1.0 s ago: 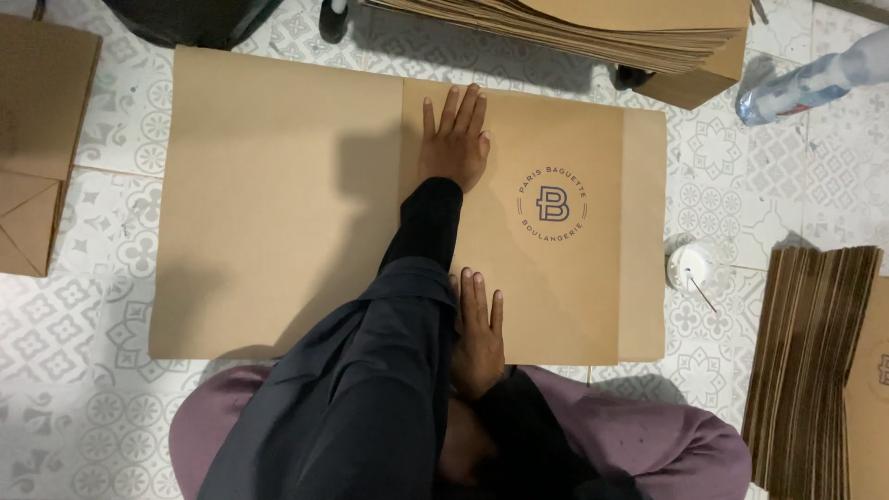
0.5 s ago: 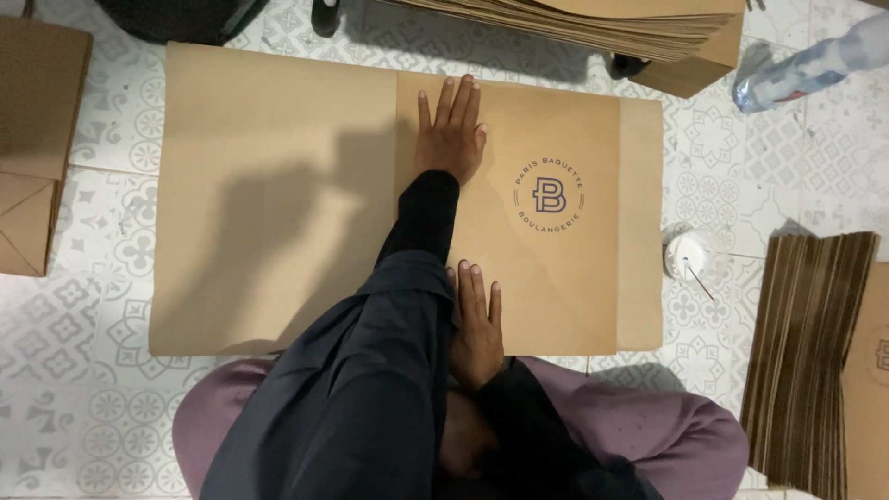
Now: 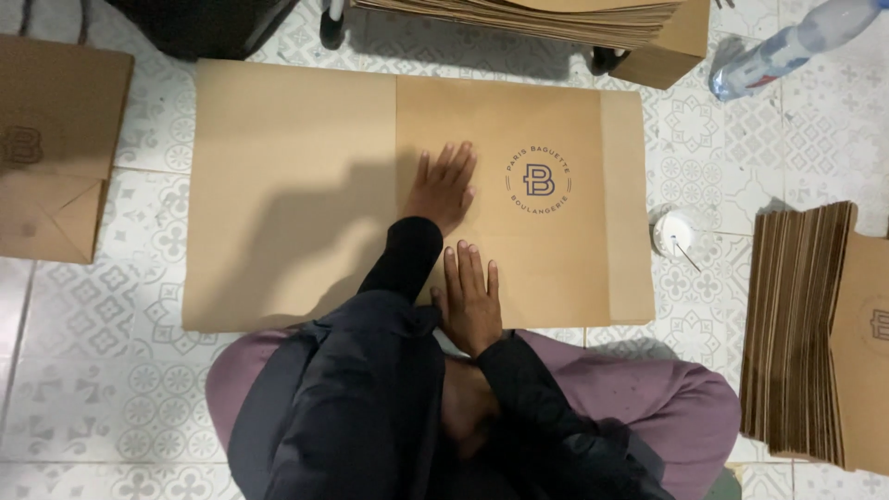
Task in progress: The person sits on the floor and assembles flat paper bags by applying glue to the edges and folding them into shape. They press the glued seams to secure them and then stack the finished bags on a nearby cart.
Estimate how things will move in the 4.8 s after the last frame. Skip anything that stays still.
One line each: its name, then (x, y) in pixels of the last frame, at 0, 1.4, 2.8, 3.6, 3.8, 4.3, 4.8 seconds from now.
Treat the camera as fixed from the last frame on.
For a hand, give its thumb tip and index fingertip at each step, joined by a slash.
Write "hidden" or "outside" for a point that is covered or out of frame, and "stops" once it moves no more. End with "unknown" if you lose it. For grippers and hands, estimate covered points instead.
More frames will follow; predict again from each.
flat brown paper bag with logo: (501, 203) (501, 203) (501, 203) (501, 203) (501, 203) (501, 203) (528, 202)
left hand: (474, 190)/(475, 154) (473, 210)/(470, 176) (460, 277)/(459, 244) (478, 300)/(474, 253) (473, 306)/(478, 266) (477, 286)/(476, 246) (478, 288)/(468, 234)
right hand: (431, 288)/(448, 248) (434, 317)/(446, 279) (592, 262)/(604, 249) (590, 266)/(608, 254) stops

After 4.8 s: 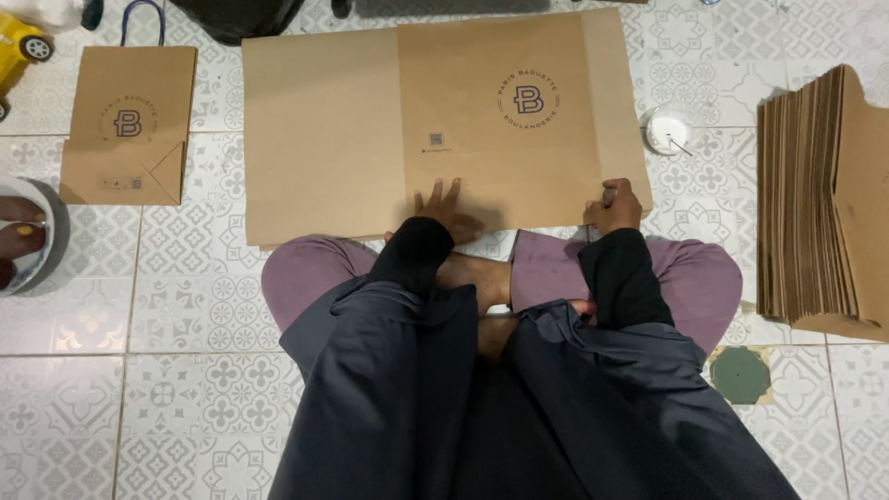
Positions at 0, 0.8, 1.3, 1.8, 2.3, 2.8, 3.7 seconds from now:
flat brown paper bag with logo: (496, 124) (512, 133) outside outside outside outside outside
left hand: (478, 231)/(463, 182) (432, 209)/(422, 184) (380, 185)/(368, 156) outside outside outside (462, 242)/(448, 216)
right hand: (592, 200)/(608, 185) (632, 206)/(640, 182) (658, 154)/(671, 126) outside outside outside (516, 212)/(514, 214)

